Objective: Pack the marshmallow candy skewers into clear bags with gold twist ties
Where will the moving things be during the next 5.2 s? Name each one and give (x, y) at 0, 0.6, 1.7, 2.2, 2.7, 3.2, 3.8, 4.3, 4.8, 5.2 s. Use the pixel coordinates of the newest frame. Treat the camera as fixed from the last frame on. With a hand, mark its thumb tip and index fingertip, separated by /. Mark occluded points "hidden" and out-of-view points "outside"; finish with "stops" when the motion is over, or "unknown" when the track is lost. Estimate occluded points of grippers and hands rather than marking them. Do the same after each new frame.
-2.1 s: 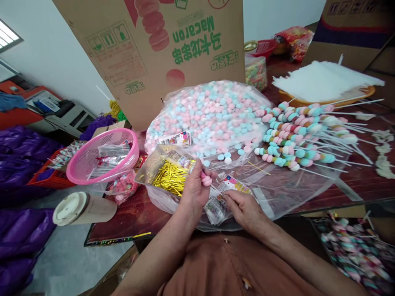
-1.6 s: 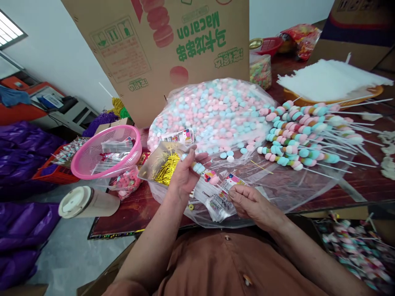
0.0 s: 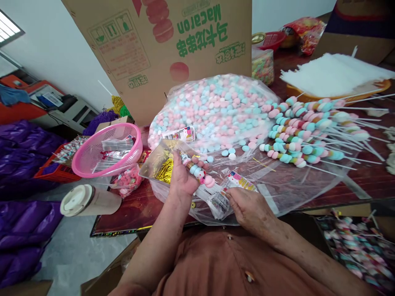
marshmallow skewer in clear printed bag: (197, 172) (197, 171) (201, 175) (206, 174) (207, 172) (201, 167) (202, 168) (214, 162) (213, 186) (209, 190)
left hand: (174, 150)/(190, 154) (178, 153)/(193, 156) (182, 153)/(191, 157) (183, 150)/(196, 156) (187, 148)/(201, 156) (202, 158)/(215, 167) (200, 158)/(214, 170) (233, 202)/(231, 200) (228, 188)/(225, 194) (221, 178)/(219, 185)
right hand: (230, 195)/(230, 203) (226, 191)/(230, 202) (232, 205)/(224, 194) (240, 194)/(234, 195) (237, 194)/(234, 201) (227, 189)/(222, 193) (225, 185)/(218, 185) (234, 175)/(232, 183) (236, 175)/(244, 185) (218, 178)/(218, 183)

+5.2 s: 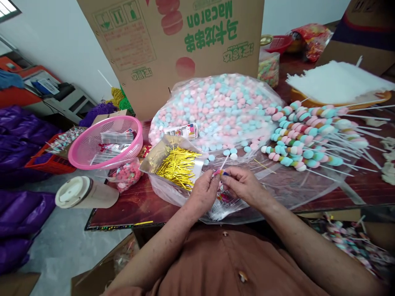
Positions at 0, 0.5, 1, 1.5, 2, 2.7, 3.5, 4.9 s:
marshmallow skewer in clear printed bag: (211, 189) (204, 204) (185, 207) (168, 210) (151, 212) (167, 202) (183, 201) (189, 214)
gold twist tie: hidden hidden hidden hidden hidden (191, 160) (187, 181) (198, 186)
left hand: (223, 177)/(221, 184) (219, 183)/(216, 195) (212, 209)/(208, 216) (170, 212)/(174, 210) (151, 189)/(154, 192) (166, 178)/(168, 181) (183, 184)/(190, 190) (199, 179)/(197, 186)
right hand: (220, 177)/(220, 182) (228, 168)/(224, 172) (217, 203)/(219, 209) (168, 210)/(179, 214) (179, 181)/(182, 186) (192, 164)/(190, 162) (186, 186)/(192, 190) (199, 187)/(202, 196)

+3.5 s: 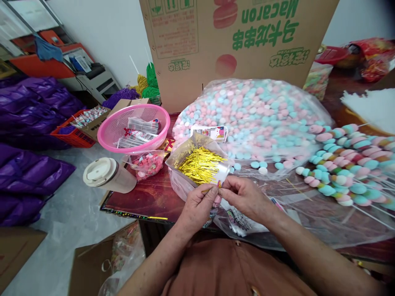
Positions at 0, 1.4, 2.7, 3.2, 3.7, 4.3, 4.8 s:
marshmallow skewer in clear printed bag: (214, 207) (222, 224) (247, 170) (335, 189) hidden hidden hidden
gold twist tie: (219, 186) (235, 196) hidden hidden hidden hidden hidden
left hand: (219, 190)/(223, 198) (242, 190)/(233, 196) (252, 179)/(260, 184) (312, 237)/(298, 237) (259, 202)/(248, 188) (281, 206)/(281, 214) (279, 206)/(275, 206)
right hand: (218, 192)/(223, 198) (233, 196)/(234, 207) (243, 197)/(250, 208) (343, 208)/(330, 195) outside (292, 209)/(284, 200) (294, 201)/(297, 212)

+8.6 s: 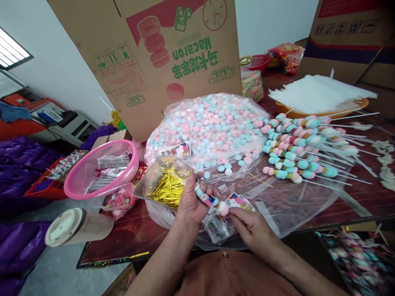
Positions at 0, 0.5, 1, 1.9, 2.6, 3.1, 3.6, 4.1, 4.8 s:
pink and blue marshmallow skewer: (211, 200) (213, 201) (214, 196) (207, 191) (207, 189) (201, 190) (210, 205) (207, 220) (194, 250)
clear printed candy bag: (204, 195) (209, 198) (210, 193) (205, 189) (207, 188) (200, 190) (213, 204) (209, 218) (198, 249)
left hand: (191, 170)/(201, 174) (193, 174)/(211, 184) (214, 187)/(226, 197) (218, 184)/(232, 193) (215, 201)/(210, 185) (219, 212)/(226, 202) (215, 214)/(216, 199) (219, 205)/(221, 215) (216, 225)/(211, 236)
right hand: (230, 216)/(227, 224) (227, 214)/(224, 224) (226, 212)/(225, 222) (222, 209)/(218, 215) (225, 213)/(225, 223) (225, 209)/(221, 212) (240, 205)/(239, 215) (220, 204)/(221, 209) (218, 220)/(204, 216)

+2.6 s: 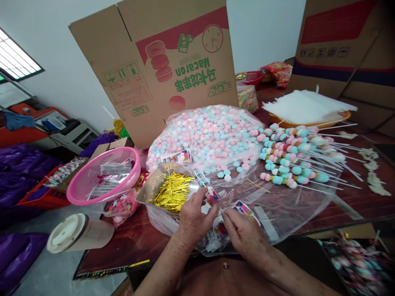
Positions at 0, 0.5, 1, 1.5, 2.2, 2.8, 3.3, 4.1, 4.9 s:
pink and blue marshmallow skewer: (208, 192) (201, 194) (211, 207) (210, 221) (201, 249) (173, 249) (152, 248) (179, 248) (177, 251)
clear printed candy bag: (208, 192) (201, 194) (214, 207) (210, 221) (200, 252) (172, 251) (152, 250) (179, 250) (177, 251)
left hand: (215, 204)/(210, 189) (220, 215)/(226, 205) (216, 216)/(216, 202) (220, 208)/(222, 218) (217, 227)/(212, 238) (183, 244)/(189, 241) (152, 224)/(157, 224) (182, 222)/(185, 227) (183, 224)/(185, 201)
right hand: (225, 216)/(225, 227) (225, 213)/(221, 217) (239, 207)/(238, 217) (220, 207)/(221, 213) (219, 223)/(205, 219) (188, 231)/(198, 244) (182, 188)/(185, 195) (183, 221)/(179, 192) (181, 225)/(179, 222)

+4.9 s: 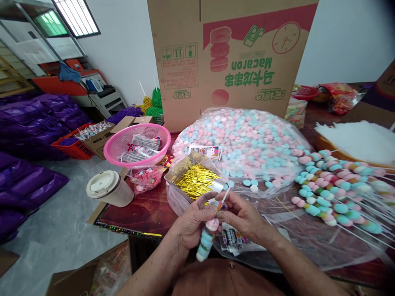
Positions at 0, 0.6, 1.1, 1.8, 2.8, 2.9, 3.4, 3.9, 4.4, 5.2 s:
pink and blue marshmallow skewer: (207, 238) (215, 241) (215, 244) (217, 237) (220, 241) (215, 240) (217, 234) (220, 228) (221, 231) (235, 241)
clear printed candy bag: (207, 238) (215, 241) (215, 244) (217, 237) (220, 241) (215, 240) (217, 234) (220, 228) (221, 231) (235, 241)
gold twist tie: (218, 207) (224, 204) (231, 209) (225, 202) (233, 209) hidden hidden hidden hidden hidden
stack of clear printed bags: (239, 240) (239, 240) (239, 240) (239, 240) (239, 240) (239, 240) (239, 240) (239, 240) (239, 240) (254, 230)
left hand: (219, 215)/(218, 194) (223, 207)/(218, 207) (226, 211)/(223, 211) (230, 207)/(225, 208) (237, 215)/(233, 225) (239, 219)/(235, 227) (234, 233)/(237, 237) (234, 207)/(230, 211) (233, 209)/(228, 212) (252, 223)/(247, 224)
right hand: (217, 216)/(211, 211) (219, 210)/(225, 219) (228, 198)/(233, 214) (230, 205)/(225, 210) (239, 211)/(235, 216) (241, 220)/(230, 215) (250, 224)/(253, 246) (255, 207)/(253, 213) (263, 211)/(262, 218) (265, 248)/(263, 250)

